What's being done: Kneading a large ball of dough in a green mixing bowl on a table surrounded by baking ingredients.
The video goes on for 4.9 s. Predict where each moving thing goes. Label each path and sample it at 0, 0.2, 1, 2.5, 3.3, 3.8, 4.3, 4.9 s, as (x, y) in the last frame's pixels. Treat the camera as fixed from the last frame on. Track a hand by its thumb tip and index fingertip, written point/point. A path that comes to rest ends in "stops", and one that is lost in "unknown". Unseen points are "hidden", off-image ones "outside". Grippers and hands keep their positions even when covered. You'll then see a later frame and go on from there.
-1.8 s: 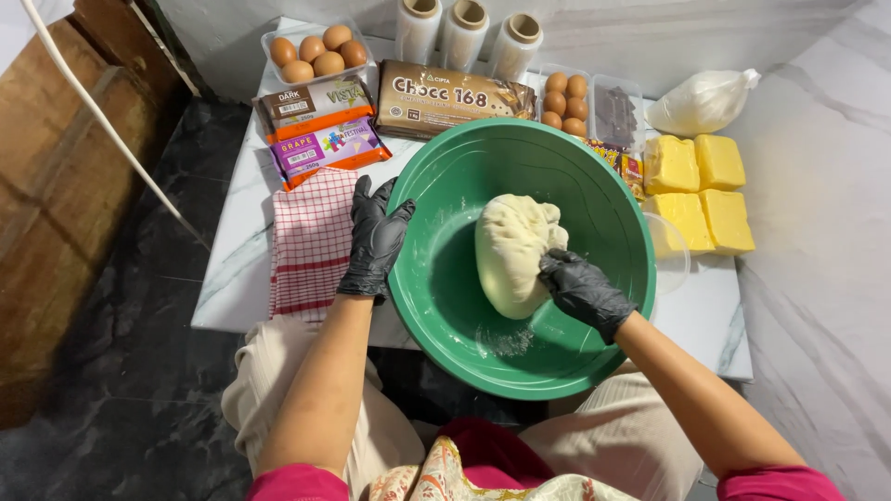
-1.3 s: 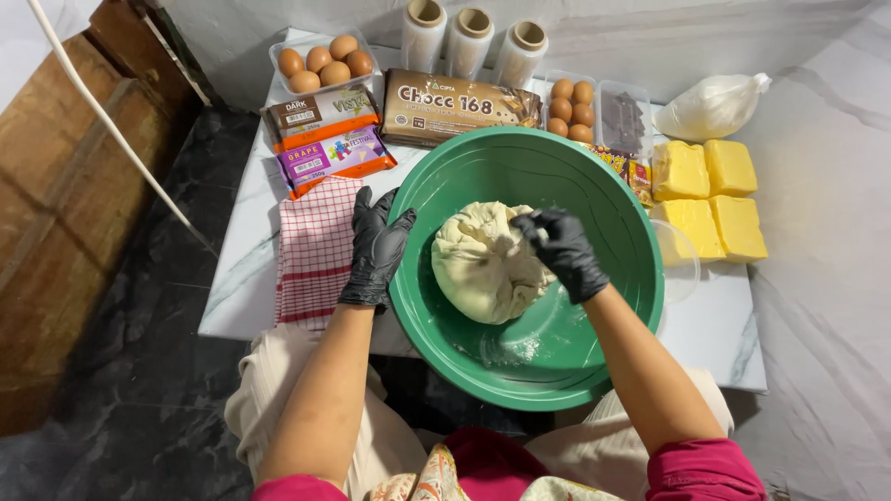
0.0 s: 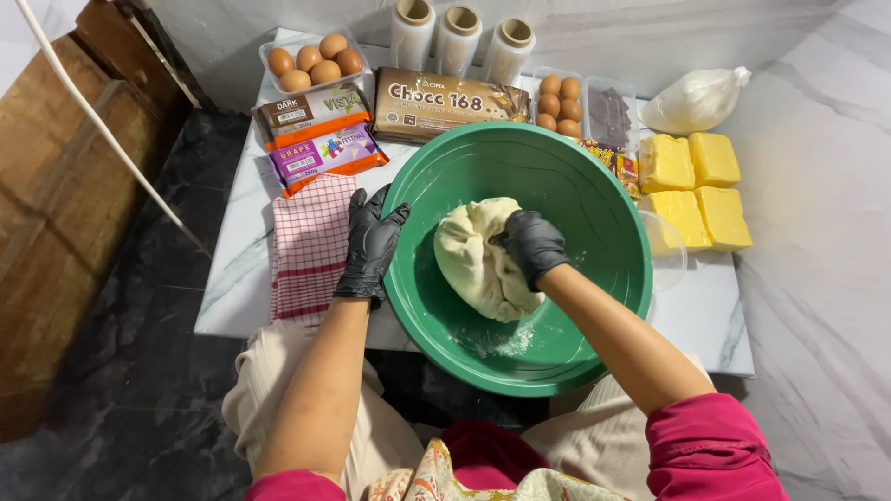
ball of pale dough: (487, 259) (496, 260) (496, 283) (498, 265) (529, 281) (517, 277) (475, 266) (477, 269)
green mixing bowl: (517, 259) (514, 262) (512, 287) stops
right hand: (496, 222)/(514, 229) (516, 240)/(537, 249) (509, 261)/(511, 255) (503, 198)/(508, 201) (541, 304)/(551, 302) (553, 325)/(559, 322) (448, 303)/(460, 301) (511, 215)/(515, 213)

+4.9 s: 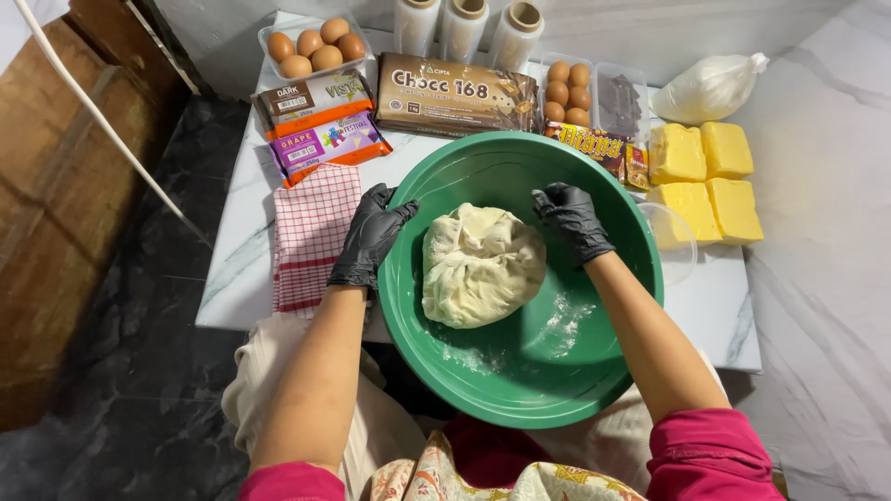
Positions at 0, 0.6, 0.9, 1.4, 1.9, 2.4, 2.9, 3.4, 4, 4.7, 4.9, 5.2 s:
ball of pale dough: (482, 264) (452, 278) (471, 307) (523, 280) (513, 303) (550, 293) (499, 271) (506, 306) (536, 238) (529, 268) (518, 318) (510, 323)
right hand: (518, 210)/(521, 208) (462, 285)/(467, 283) (499, 355)/(494, 342) (531, 215)/(540, 215) (443, 303)/(457, 293) (564, 277)/(584, 255) (457, 229)/(477, 209) (499, 375)/(490, 360) (561, 197)/(553, 187) (478, 287)/(499, 270) (494, 315)/(498, 310) (550, 257)/(552, 264)

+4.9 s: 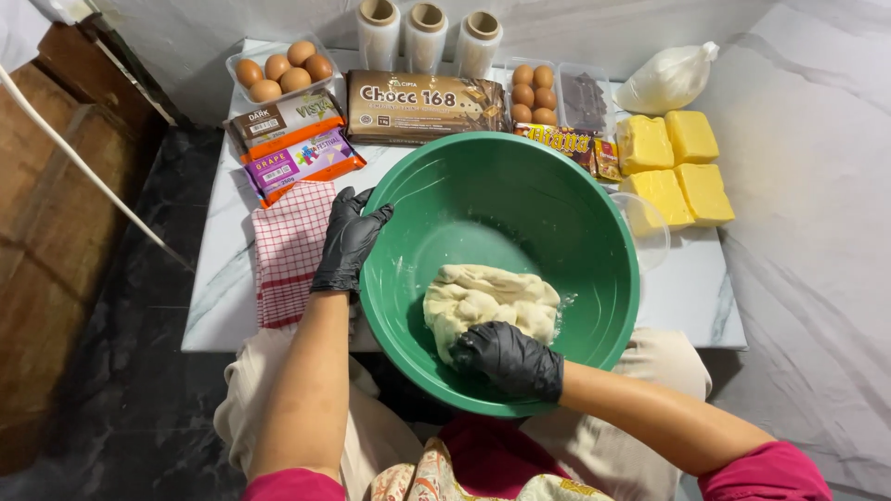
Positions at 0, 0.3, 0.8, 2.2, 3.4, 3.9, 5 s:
ball of pale dough: (490, 312) (490, 320) (461, 303) (494, 278) (482, 250) (479, 253) (481, 293)
right hand: (465, 311)/(470, 306) (522, 251)/(526, 258) (444, 236)/(460, 254) (495, 225)/(509, 219) (488, 197)/(495, 199) (431, 251)/(458, 187) (443, 261)/(473, 273)

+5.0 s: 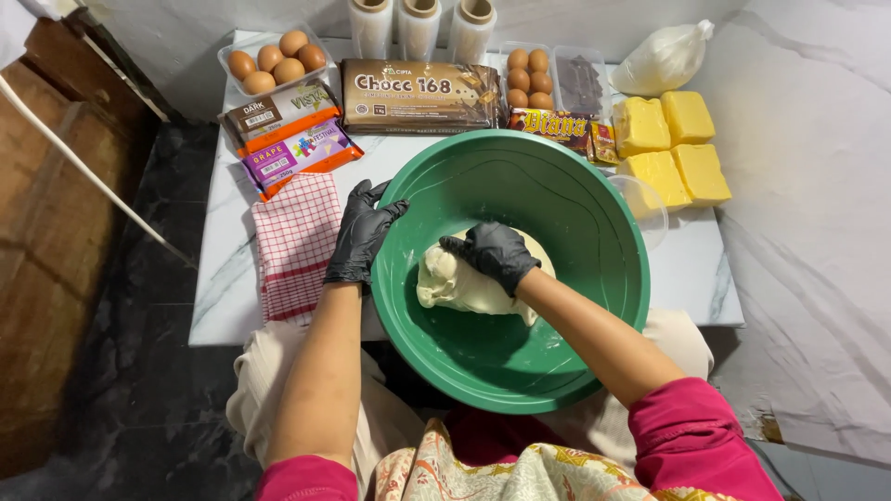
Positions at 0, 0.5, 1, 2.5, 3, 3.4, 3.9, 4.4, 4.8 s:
ball of pale dough: (483, 276) (497, 270) (516, 267) (484, 281) (473, 291) (487, 260) (476, 251) (487, 253) (491, 251)
right hand: (445, 245)/(475, 257) (418, 282)/(415, 265) (523, 219)/(528, 215) (501, 203)/(505, 233) (451, 266)/(463, 227) (492, 220)/(510, 210) (501, 251)/(496, 225) (466, 256)/(479, 265) (474, 220)/(481, 216)

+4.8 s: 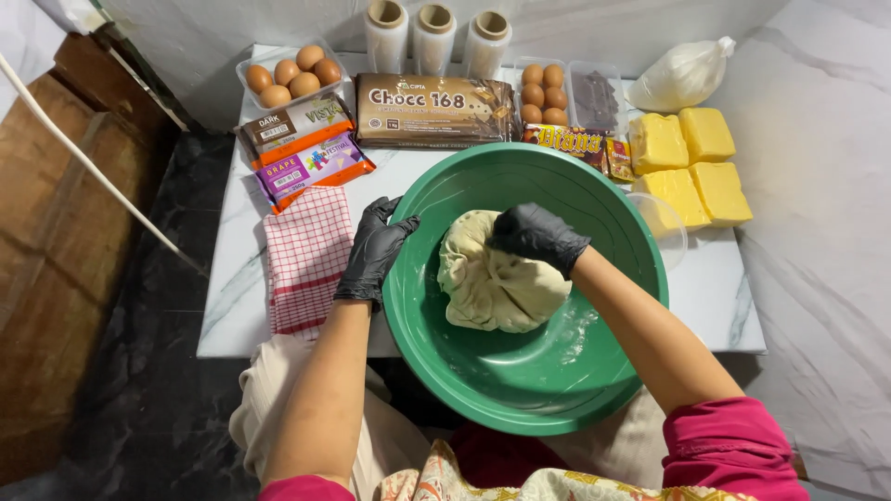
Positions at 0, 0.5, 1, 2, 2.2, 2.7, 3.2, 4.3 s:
ball of pale dough: (501, 274) (499, 281) (532, 301) (521, 303) (536, 313) (537, 314) (504, 284) (488, 289)
right hand: (485, 242)/(492, 238) (452, 250)/(461, 239) (519, 314)/(528, 307) (484, 272)/(496, 270) (516, 327)/(524, 323) (532, 349)/(542, 334) (485, 288)/(492, 261) (489, 296)/(493, 293)

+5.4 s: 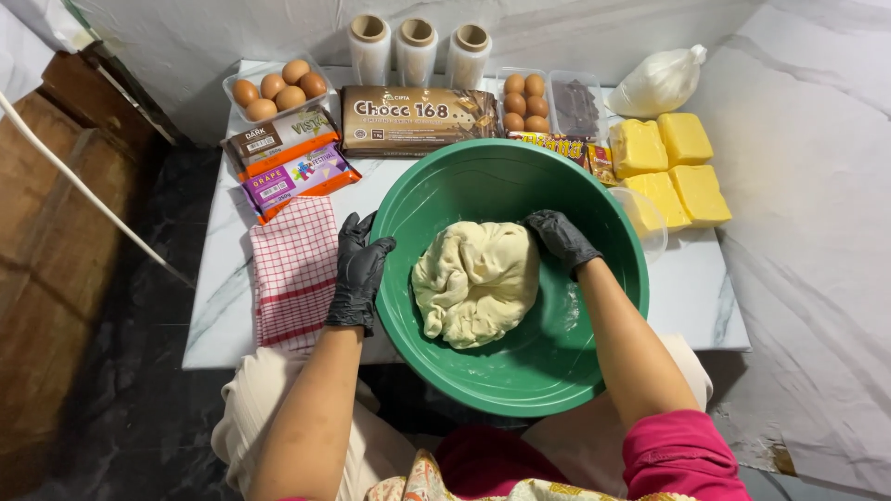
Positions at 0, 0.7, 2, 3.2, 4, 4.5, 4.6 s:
ball of pale dough: (476, 281) (465, 281) (442, 272) (453, 254) (460, 248) (494, 275) (494, 271)
left hand: (395, 242)/(356, 218) (394, 243)/(354, 219) (394, 239)/(382, 209) (391, 238)/(378, 206) (395, 239)/(386, 211) (410, 241)/(400, 219) (408, 240)/(398, 217)
right hand: (520, 223)/(518, 223) (448, 306)/(460, 301) (435, 307)/(445, 313) (409, 305)/(423, 306) (433, 271)/(405, 258) (476, 278)/(483, 269) (485, 268)/(497, 255)

